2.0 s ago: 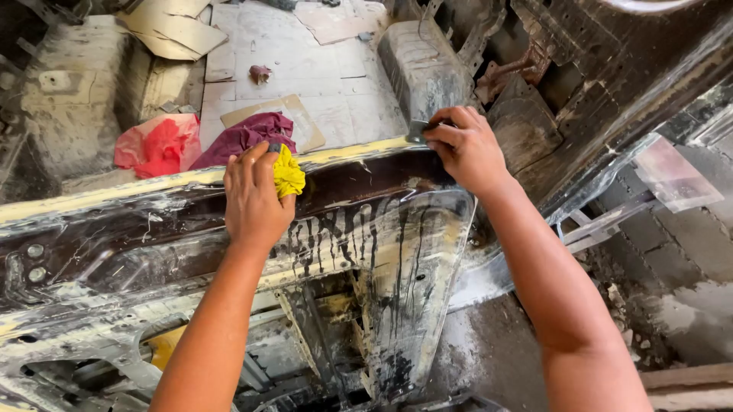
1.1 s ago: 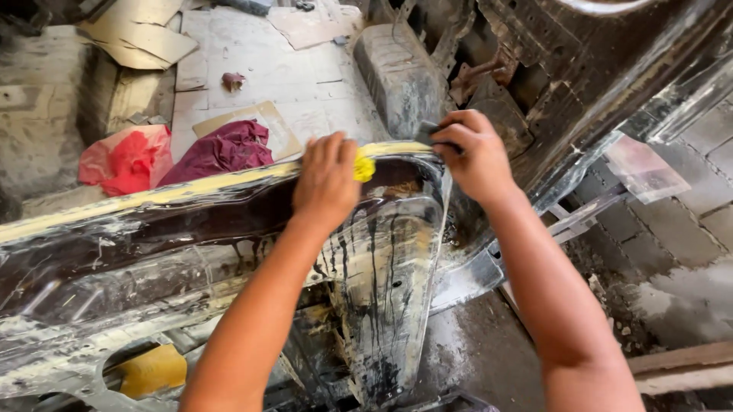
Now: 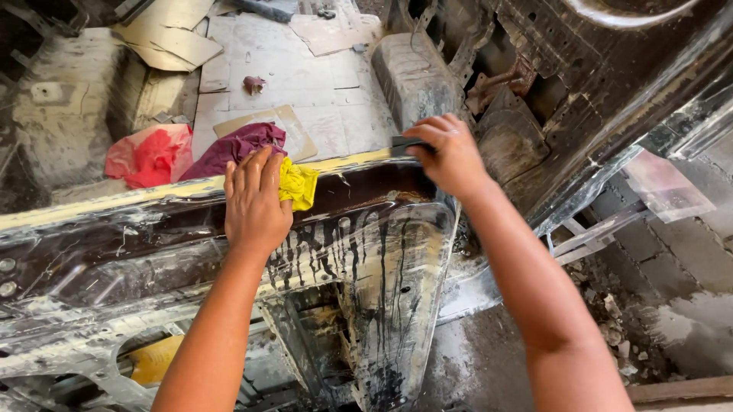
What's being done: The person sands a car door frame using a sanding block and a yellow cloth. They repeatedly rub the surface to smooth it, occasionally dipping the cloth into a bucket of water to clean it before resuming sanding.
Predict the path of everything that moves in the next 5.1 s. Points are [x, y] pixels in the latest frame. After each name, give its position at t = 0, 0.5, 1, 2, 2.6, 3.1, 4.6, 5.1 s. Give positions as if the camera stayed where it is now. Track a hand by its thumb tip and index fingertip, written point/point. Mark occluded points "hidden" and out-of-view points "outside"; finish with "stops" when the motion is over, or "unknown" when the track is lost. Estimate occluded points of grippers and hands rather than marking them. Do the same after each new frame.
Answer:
yellow cloth: [298, 184] [300, 182] [300, 181] [397, 177] [408, 172] [355, 171] stops
yellow-backed sandpaper sheet: [401, 145] [398, 144] [380, 151] [401, 148] [457, 147] [422, 145] [412, 142] [396, 142]
black sanding block: [415, 143] [413, 144] [394, 152] [414, 150] [474, 150] [437, 145] [428, 142] [410, 142]
left hand: [283, 197]/[277, 153] [285, 195]/[279, 152] [289, 193]/[282, 151] [378, 173]/[381, 135] [406, 177]/[388, 127] [343, 176]/[334, 134] [356, 181]/[340, 136] [357, 183]/[341, 136]
right hand: [409, 149]/[405, 135] [407, 150]/[404, 135] [387, 158]/[385, 145] [412, 157]/[411, 141] [467, 156]/[469, 140] [432, 150]/[435, 136] [419, 147]/[420, 133] [398, 146]/[399, 133]

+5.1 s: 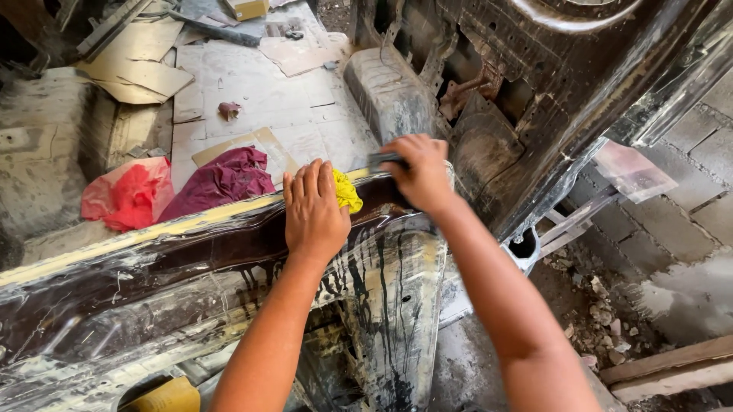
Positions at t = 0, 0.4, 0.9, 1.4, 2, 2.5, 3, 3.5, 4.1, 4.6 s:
yellow cloth: [346, 191] [346, 191] [346, 191] [357, 185] [425, 221] [543, 397] outside outside outside outside
yellow-backed sandpaper sheet: [378, 161] [405, 157] [398, 157] [378, 176] [451, 226] outside outside outside outside outside
black sanding block: [392, 160] [420, 156] [412, 156] [381, 180] [456, 232] outside outside outside outside outside
left hand: [344, 205]/[323, 161] [345, 204]/[323, 161] [345, 206]/[324, 161] [357, 172]/[351, 154] [440, 218]/[437, 194] [558, 395]/[561, 384] outside outside outside outside
right hand: [381, 165]/[380, 152] [412, 162]/[412, 149] [407, 162]/[407, 150] [383, 175]/[386, 167] [448, 237]/[452, 224] outside outside outside outside outside

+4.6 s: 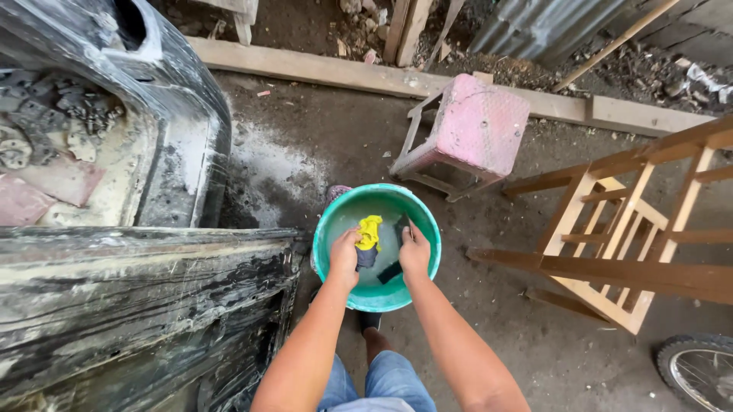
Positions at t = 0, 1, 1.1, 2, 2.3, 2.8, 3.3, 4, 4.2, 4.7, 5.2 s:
yellow cloth: [368, 233] [169, 219] outside hidden outside outside outside outside hidden hidden hidden
yellow-backed sandpaper sheet: [402, 229] [279, 213] [176, 199] hidden hidden outside outside outside outside outside outside
left hand: [357, 235]/[363, 226] [166, 219]/[159, 205] outside unknown
right hand: [406, 227]/[407, 219] [294, 215]/[288, 205] [196, 200]/[192, 186] unknown

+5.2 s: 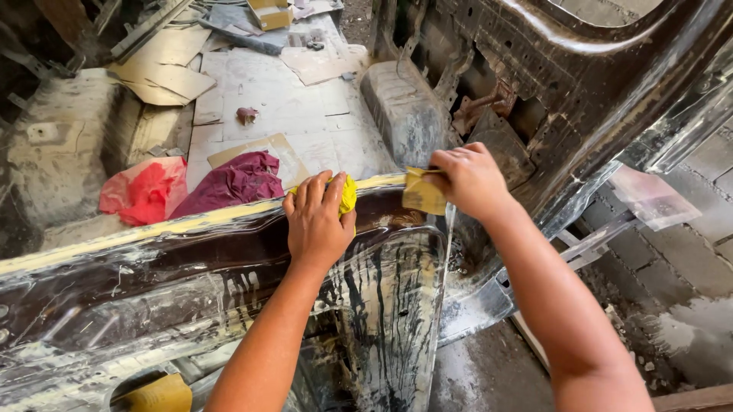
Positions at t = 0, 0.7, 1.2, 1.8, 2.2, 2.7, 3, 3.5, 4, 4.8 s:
yellow cloth: [346, 195] [347, 196] [300, 202] [284, 210] [285, 213] [287, 216] [358, 201] [385, 216] [319, 194] [354, 185]
yellow-backed sandpaper sheet: [425, 190] [422, 192] [371, 193] [316, 210] [364, 202] [384, 199] [398, 184] [389, 164] [240, 182] [287, 205]
left hand: [351, 211]/[342, 174] [351, 211]/[342, 176] [302, 218]/[284, 183] [296, 226]/[272, 194] [297, 227]/[270, 195] [298, 229]/[268, 196] [367, 213]/[342, 171] [389, 184]/[379, 157] [246, 191]/[240, 181] [276, 210]/[276, 202]
right hand: [425, 178]/[435, 169] [426, 179]/[428, 175] [366, 184]/[374, 176] [314, 199]/[317, 190] [361, 190]/[370, 179] [383, 190]/[390, 184] [400, 176]/[411, 171] [387, 166]/[390, 161] [314, 209]/[318, 194] [352, 201]/[357, 187]

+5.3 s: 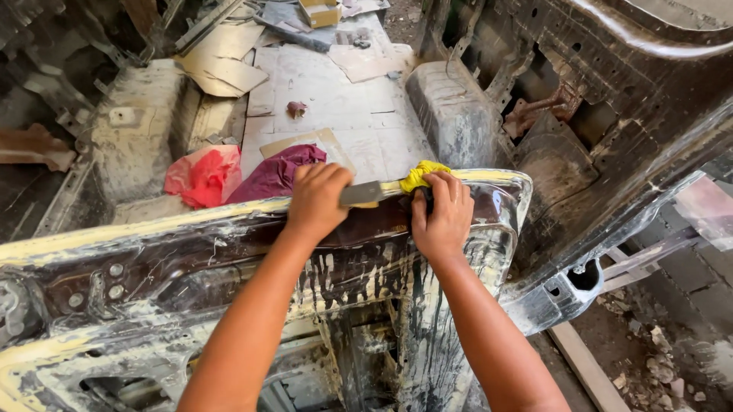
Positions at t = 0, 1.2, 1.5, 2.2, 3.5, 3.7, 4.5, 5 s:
yellow cloth: [423, 175] [427, 178] [427, 177] [423, 178] [458, 175] [458, 176] [460, 179] [427, 180]
yellow-backed sandpaper sheet: [361, 195] [376, 184] [355, 194] [352, 178] [370, 195] [380, 206] [375, 189] [304, 194]
left hand: [347, 196]/[351, 187] [389, 190]/[369, 179] [378, 201]/[344, 162] [383, 240]/[361, 196] [355, 208]/[361, 185] [372, 222]/[376, 204] [413, 207]/[416, 200] [309, 226]/[317, 211]
right hand: [420, 191]/[427, 174] [423, 198]/[428, 178] [423, 197]/[429, 178] [420, 199]/[426, 179] [459, 194]/[464, 177] [459, 195]/[462, 178] [460, 197]/[466, 178] [421, 194]/[433, 177]

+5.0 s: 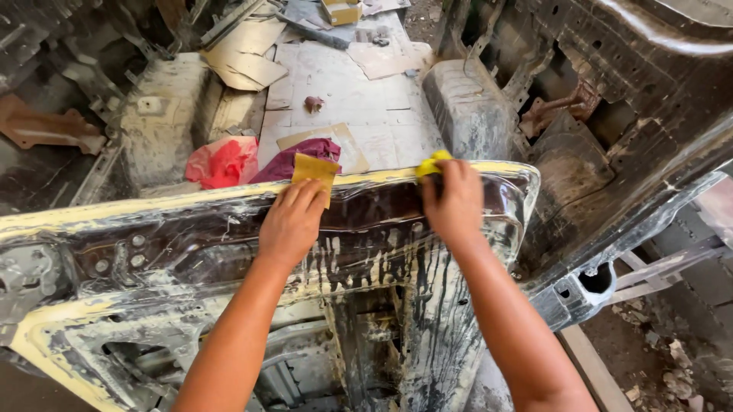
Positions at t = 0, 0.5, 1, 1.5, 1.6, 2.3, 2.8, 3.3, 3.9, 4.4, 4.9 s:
yellow cloth: [433, 165] [460, 160] [470, 155] [473, 154] [473, 153] [384, 162] [361, 175] [374, 173] stops
yellow-backed sandpaper sheet: [314, 175] [302, 179] [409, 167] [414, 168] [373, 172] [261, 179] [238, 187] [263, 187] [291, 177] [313, 174] [320, 179]
left hand: [317, 206]/[326, 192] [320, 203]/[319, 186] [406, 189]/[408, 177] [416, 184]/[423, 175] [386, 192]/[391, 177] [282, 208]/[282, 192] [261, 212]/[257, 195] [281, 215]/[280, 193] [311, 203]/[308, 188] [328, 202]/[327, 182] [338, 204]/[338, 186]
right hand: [427, 178]/[439, 162] [451, 163]/[465, 160] [467, 162]/[483, 154] [468, 161]/[484, 153] [467, 162]/[483, 154] [379, 171]/[393, 164] [360, 187]/[368, 174] [370, 183]/[383, 171] stops

